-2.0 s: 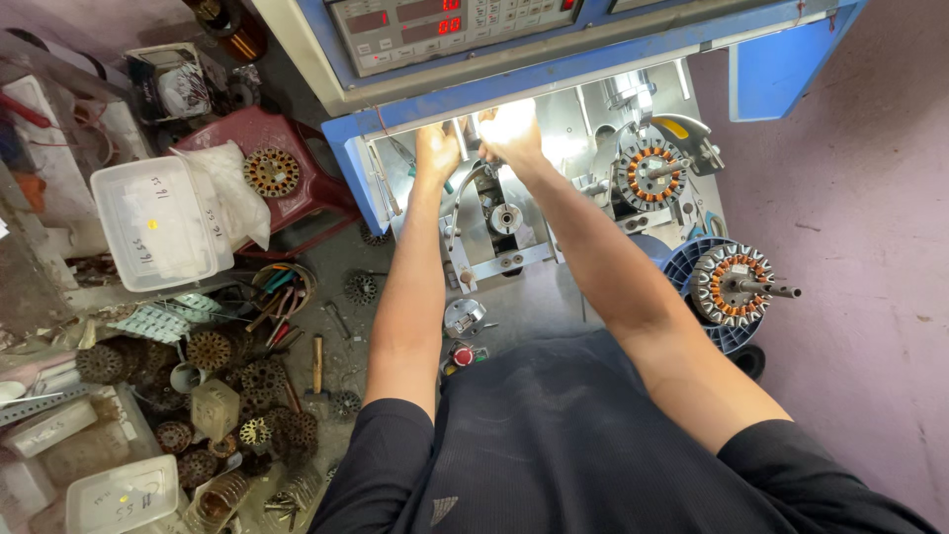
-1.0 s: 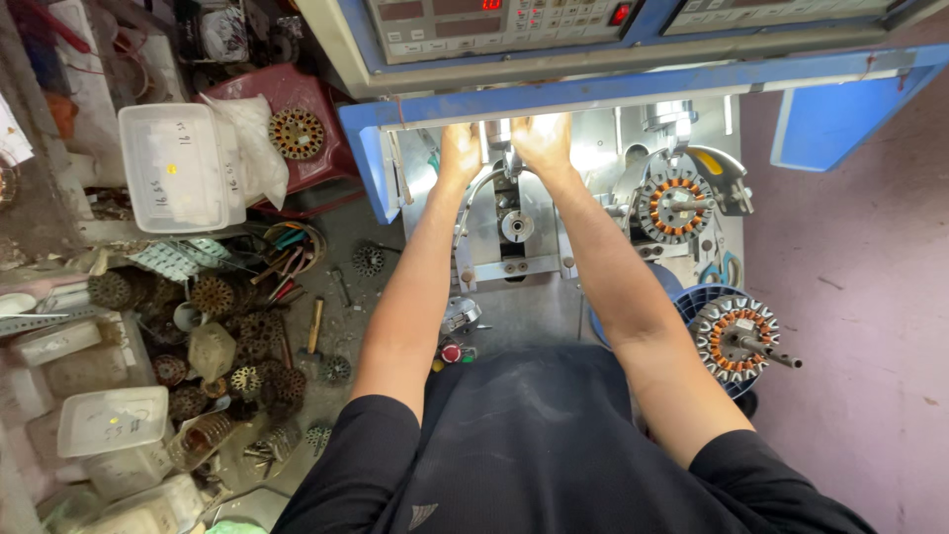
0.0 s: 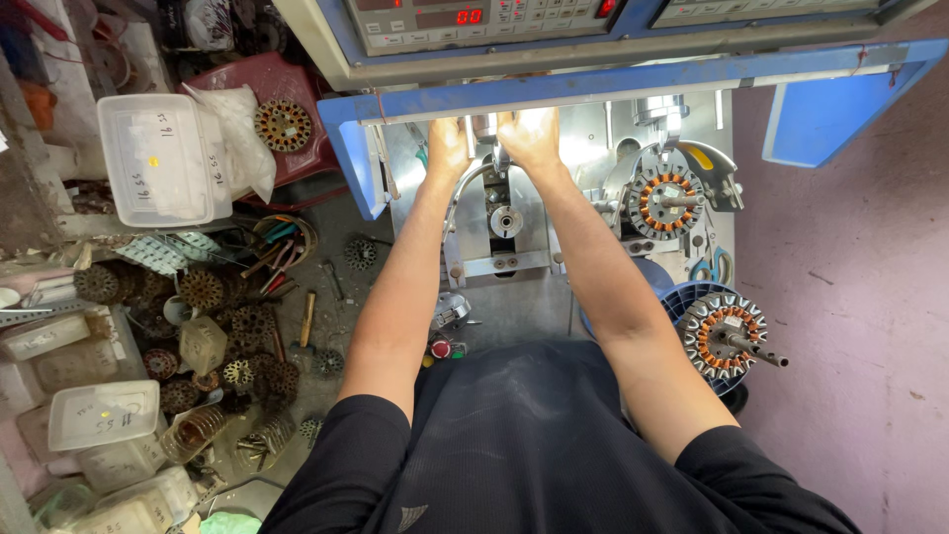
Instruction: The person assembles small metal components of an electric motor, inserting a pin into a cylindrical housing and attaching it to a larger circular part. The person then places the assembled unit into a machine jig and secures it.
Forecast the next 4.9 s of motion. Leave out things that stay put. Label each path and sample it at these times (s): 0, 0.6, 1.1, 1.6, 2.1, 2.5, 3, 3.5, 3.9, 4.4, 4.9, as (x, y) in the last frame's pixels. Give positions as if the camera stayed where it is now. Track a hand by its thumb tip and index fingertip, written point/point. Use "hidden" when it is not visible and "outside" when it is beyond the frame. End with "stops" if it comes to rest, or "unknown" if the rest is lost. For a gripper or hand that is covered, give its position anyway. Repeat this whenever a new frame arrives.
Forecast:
cylindrical steel winding head: (486, 131) (486, 131) (486, 131) (486, 131) (486, 131) (486, 131) (486, 131) (501, 138) (502, 139) (501, 139) (516, 141)
left hand: (472, 115)/(477, 97) (473, 109)/(478, 101) (493, 104)/(480, 93) (443, 174)/(437, 171) (425, 286)/(417, 286) (428, 286)/(412, 283) (456, 215)/(438, 188) (497, 141)/(496, 117) (490, 130)/(487, 105) (472, 107)/(491, 116) (472, 111)/(498, 118)
right hand: (497, 91)/(497, 83) (495, 90)/(496, 83) (507, 99)/(506, 83) (515, 123)/(514, 117) (430, 281)/(427, 274) (432, 282)/(428, 272) (538, 107)/(549, 114) (495, 110)/(500, 107) (495, 108)/(501, 109) (493, 109)/(496, 110) (510, 122)/(509, 129)

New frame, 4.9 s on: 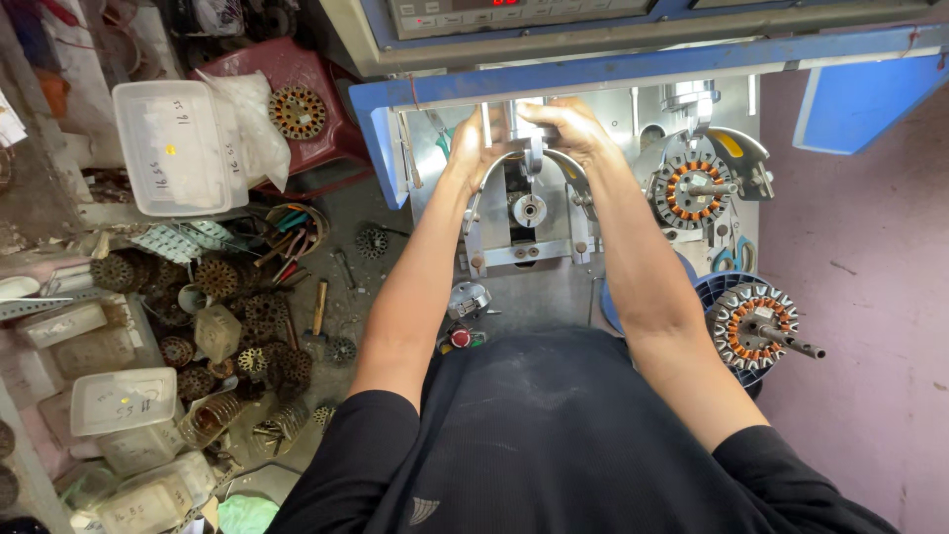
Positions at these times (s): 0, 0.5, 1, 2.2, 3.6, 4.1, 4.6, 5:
cylindrical steel winding head: (528, 128) (579, 227) (555, 319) (561, 309) (560, 291) (568, 311) stops
thin dark hex key: (592, 301) (592, 301) hidden (567, 301) (577, 303) (572, 302) (576, 297) (565, 302)
left hand: (482, 98)/(508, 105) (496, 249)/(501, 245) (540, 284)/(562, 307) (565, 315)/(548, 278) (561, 309)/(535, 292) (569, 323)/(567, 278) (567, 319)/(558, 269) (559, 319)/(560, 270)
right hand: (522, 108)/(520, 116) (588, 208)/(574, 217) (556, 286)/(557, 314) (567, 306)/(562, 294) (582, 315)/(577, 296) (570, 306)/(569, 291) (576, 309)/(574, 290) (567, 314)/(566, 294)

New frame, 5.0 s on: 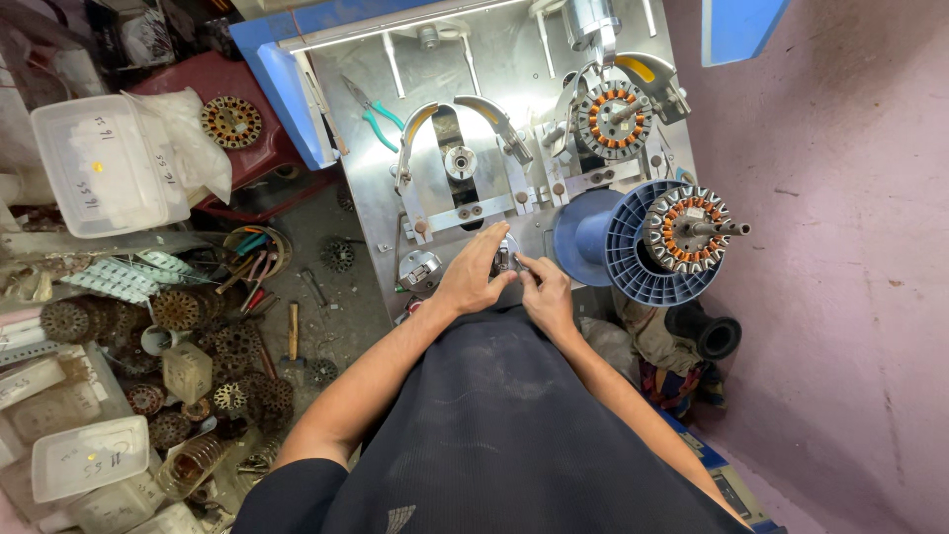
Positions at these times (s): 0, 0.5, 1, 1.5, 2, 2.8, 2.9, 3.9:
thin dark hex key: (519, 261) (522, 262) (522, 264) (524, 260) (531, 253) (534, 241) (531, 237) (528, 229)
right hand: (523, 272)/(519, 253) (521, 272)/(517, 251) (521, 273)/(519, 253) (534, 274)/(516, 261) (542, 244)/(547, 241) (523, 247)/(529, 227) (518, 244)/(537, 224) (529, 233)/(524, 227)

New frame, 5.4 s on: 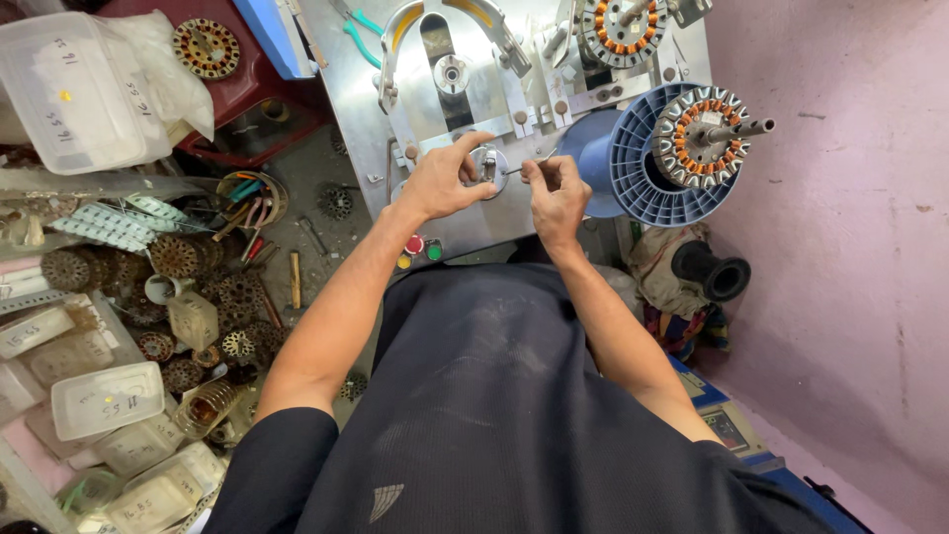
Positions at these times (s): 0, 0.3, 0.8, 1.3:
left hand: (489, 192)/(489, 140) (497, 197)/(506, 150) (496, 200)/(502, 153) (518, 151)/(502, 125)
right hand: (528, 161)/(537, 167) (515, 172)/(522, 172) (510, 170)/(523, 163) (505, 179)/(514, 181)

